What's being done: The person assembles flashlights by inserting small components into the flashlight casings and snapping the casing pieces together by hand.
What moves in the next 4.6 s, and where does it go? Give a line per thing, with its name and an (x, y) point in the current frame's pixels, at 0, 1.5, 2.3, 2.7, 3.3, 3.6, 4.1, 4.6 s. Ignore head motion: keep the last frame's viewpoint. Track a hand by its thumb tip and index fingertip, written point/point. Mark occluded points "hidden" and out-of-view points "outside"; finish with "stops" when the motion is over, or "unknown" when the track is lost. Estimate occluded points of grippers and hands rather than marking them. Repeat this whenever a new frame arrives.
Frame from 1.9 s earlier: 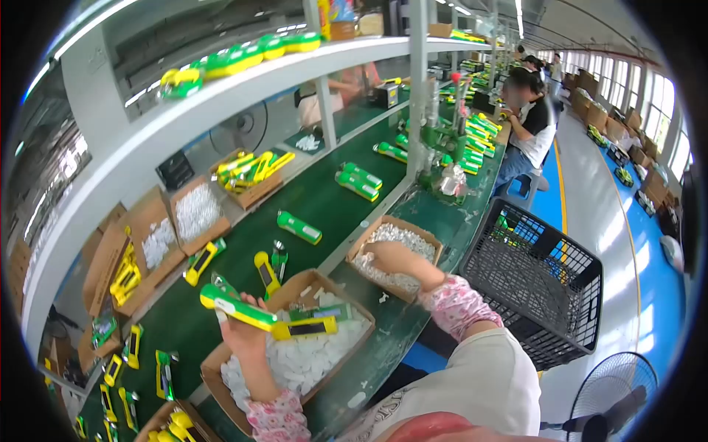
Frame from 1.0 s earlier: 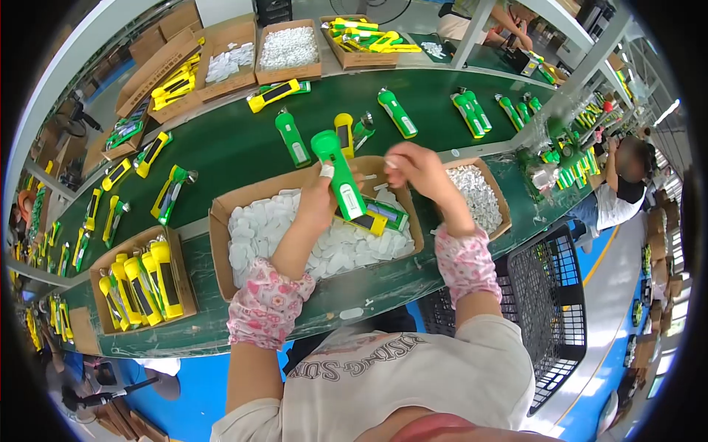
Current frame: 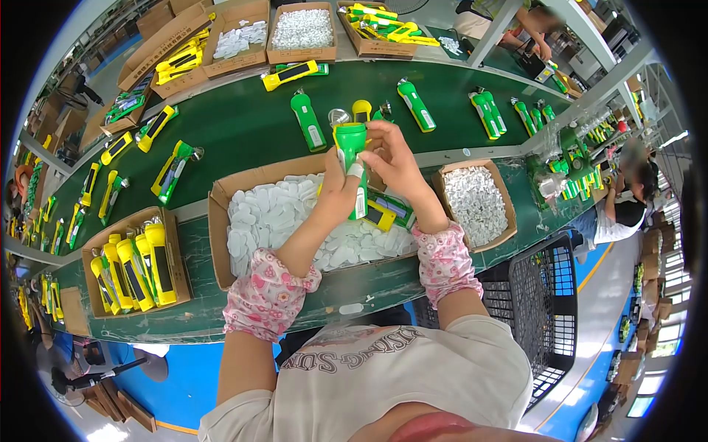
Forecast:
green and yellow flashlight: (353, 168) (409, 118) (430, 116) stops
green and yellow flashlight: (370, 114) (347, 106) (338, 148) (327, 141) (344, 141) (347, 139) (336, 141) (327, 153)
white oval plastic cover: hidden hidden hidden (342, 234) (345, 138) (340, 139) hidden hidden
left hand: (356, 169)/(347, 147) (358, 105)/(352, 114) (323, 129)/(346, 132) (317, 129)/(332, 123) (322, 135)/(348, 124) (320, 134)/(342, 124) (316, 139)/(331, 128) (317, 141)/(320, 135)
right hand: (363, 155)/(370, 128) (406, 132)/(415, 121) (350, 237)/(350, 233) (352, 237)/(350, 233) (354, 142)/(346, 122) (357, 155)/(368, 116) (365, 156)/(361, 139) (354, 176)/(352, 150)

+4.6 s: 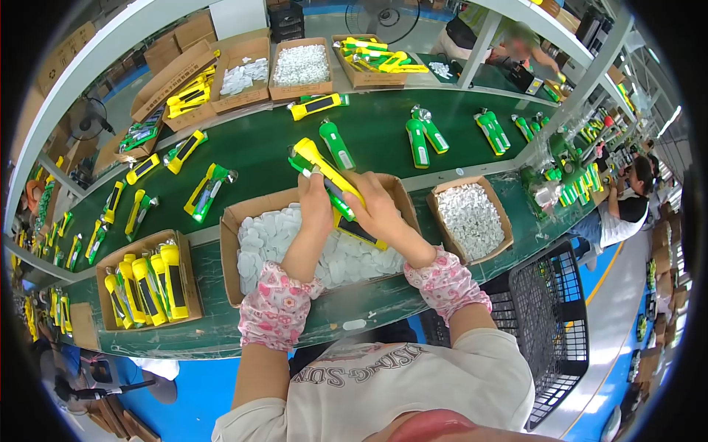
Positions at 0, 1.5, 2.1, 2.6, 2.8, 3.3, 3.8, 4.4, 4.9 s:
green and yellow flashlight: (326, 179) (346, 171) (340, 172) (351, 178) (350, 183) (318, 145) (304, 149) (285, 194) (285, 194)
green and yellow flashlight: (317, 106) (317, 106) (317, 106) (317, 106) (317, 106) (335, 104) (330, 105) (292, 143) (286, 178)
small white switch button: hidden hidden (453, 194) (358, 170) (356, 171) hidden hidden hidden hidden
left hand: (317, 169)/(320, 163) (300, 158)/(319, 156) (318, 163)/(336, 162) (352, 175)/(349, 161) (358, 181)/(350, 164) (310, 137)/(316, 137) (298, 152)/(293, 151) (287, 144)/(309, 136) (269, 182)/(286, 170)
right hand: (349, 197)/(346, 175) (460, 225)/(460, 214) (453, 200)/(454, 195) (364, 170)/(362, 164) (362, 172)/(366, 158) (353, 115)/(359, 100) (354, 110)/(355, 97) (318, 169)/(324, 145) (308, 207)/(317, 183)

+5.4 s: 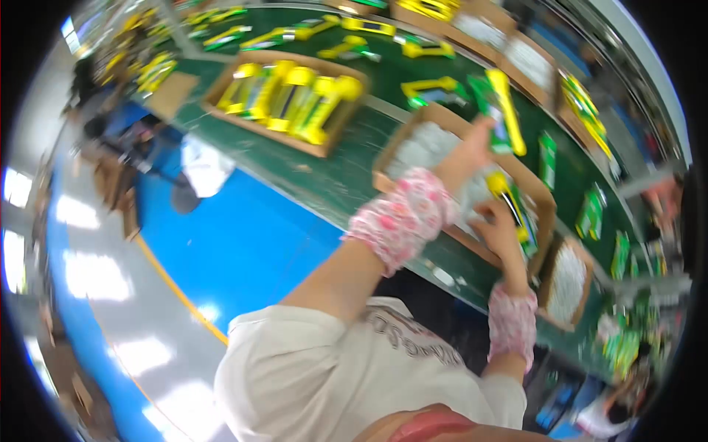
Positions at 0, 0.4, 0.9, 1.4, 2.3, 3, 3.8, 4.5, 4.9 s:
green and yellow flashlight: (499, 110) (513, 124) (524, 139) (526, 146) (497, 139) (521, 177) (527, 194) (521, 180) (514, 188)
left hand: (495, 116)/(499, 110) (497, 109)/(525, 118) (530, 137)/(533, 132) (532, 148)/(530, 138) (496, 124)/(499, 126) (496, 135)/(498, 137) (516, 190)/(535, 179) (545, 199)/(542, 172) (545, 182)/(537, 203)
right hand: (472, 222)/(480, 211) (539, 147)/(540, 139) (537, 137)/(540, 130) (542, 148)/(549, 135) (514, 165)/(519, 148) (473, 181)/(477, 160) (566, 188)/(565, 184) (556, 188)/(544, 187) (573, 183)/(551, 187)

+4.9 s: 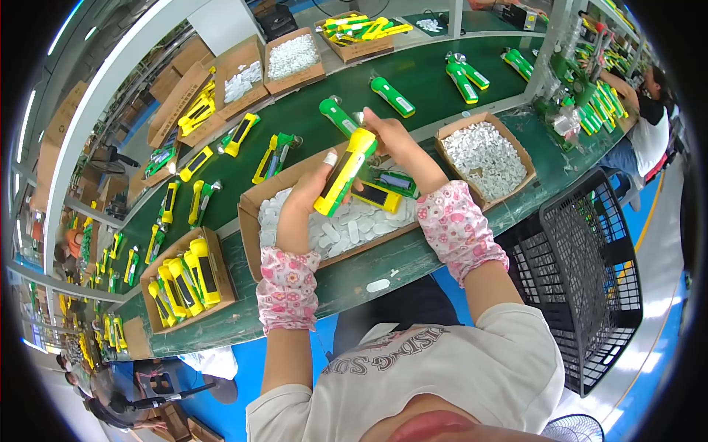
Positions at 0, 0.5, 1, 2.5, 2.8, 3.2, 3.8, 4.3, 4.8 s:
green and yellow flashlight: (345, 171) (304, 152) (292, 157) (272, 158) (274, 162) (280, 169) (272, 167) (279, 169) (298, 162)
left hand: (336, 153)/(358, 167) (295, 149)/(312, 144) (280, 154)/(288, 147) (283, 154)/(279, 151) (287, 154)/(285, 150) (270, 152)/(273, 140) (271, 152)/(287, 156) (266, 162)/(284, 154) (291, 156)/(302, 145)
right hand: (367, 111)/(361, 136) (321, 177)/(324, 152) (313, 159)/(309, 150) (308, 174)/(293, 154) (306, 180)/(291, 158) (307, 195)/(305, 187) (462, 173)/(465, 167) (468, 170)/(470, 162) (401, 132)/(402, 124)

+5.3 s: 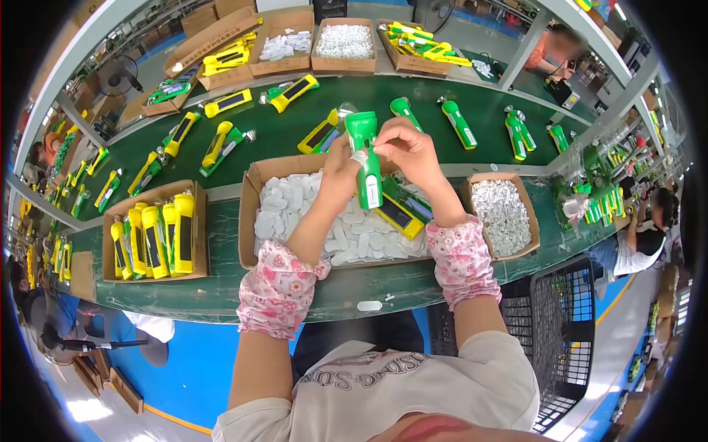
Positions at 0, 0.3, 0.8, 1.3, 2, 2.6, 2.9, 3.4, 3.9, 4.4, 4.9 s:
green and yellow flashlight: (365, 158) (364, 159) (364, 163) (386, 116) (470, 142) stops
green and yellow flashlight: (323, 133) (323, 133) (323, 133) (323, 133) (358, 130) (310, 176) (289, 207) (321, 153) (363, 152) stops
white oval plastic cover: hidden hidden hidden hidden hidden hidden hidden hidden (363, 156) (380, 132) (368, 143)
left hand: (361, 152)/(357, 135) (365, 156)/(358, 134) (365, 160)/(358, 140) (390, 101)/(392, 98) (360, 143)/(335, 133) (310, 185)/(295, 167) (271, 186)/(288, 196) (314, 137)/(328, 140) (339, 137)/(365, 138) (339, 133)/(368, 124) (356, 145)/(358, 134)
right hand: (377, 147)/(378, 142) (377, 149)/(376, 144) (370, 149)/(386, 130) (388, 136)/(395, 110) (386, 138)/(395, 113) (358, 161)/(354, 151) (342, 176)/(348, 158) (347, 211)/(349, 202) (366, 159)/(367, 151) (384, 135)/(385, 125) (373, 144)/(368, 131)

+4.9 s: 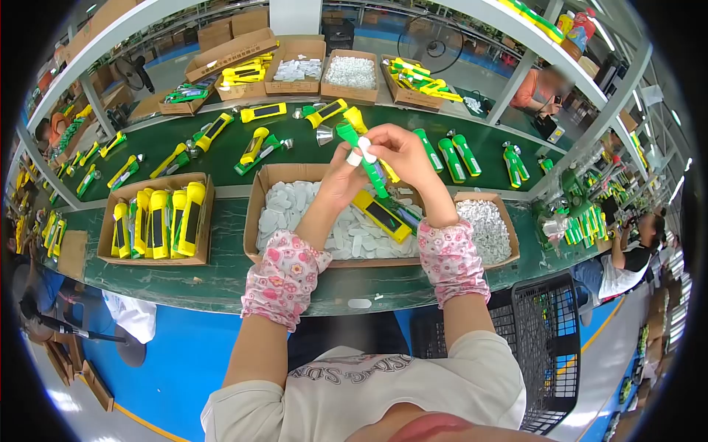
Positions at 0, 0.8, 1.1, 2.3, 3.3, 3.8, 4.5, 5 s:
green and yellow flashlight: (366, 152) (345, 157) (342, 158) (345, 157) (353, 163) (377, 171) (380, 173) (359, 168)
white oval plastic cover: (367, 149) hidden hidden (337, 152) hidden hidden hidden hidden
left hand: (358, 149)/(359, 143) (331, 148)/(343, 144) (325, 150)/(338, 147) (356, 150)/(364, 151) (350, 152)/(356, 148) (375, 165)/(378, 157) (383, 173)/(374, 154) (359, 153)/(362, 154)
right hand: (372, 150)/(369, 139) (367, 161)/(365, 152) (366, 162)/(360, 155) (372, 178)/(370, 154) (453, 172)/(453, 173) (392, 159)/(398, 158) (389, 164)/(396, 145) (396, 170)/(404, 160)

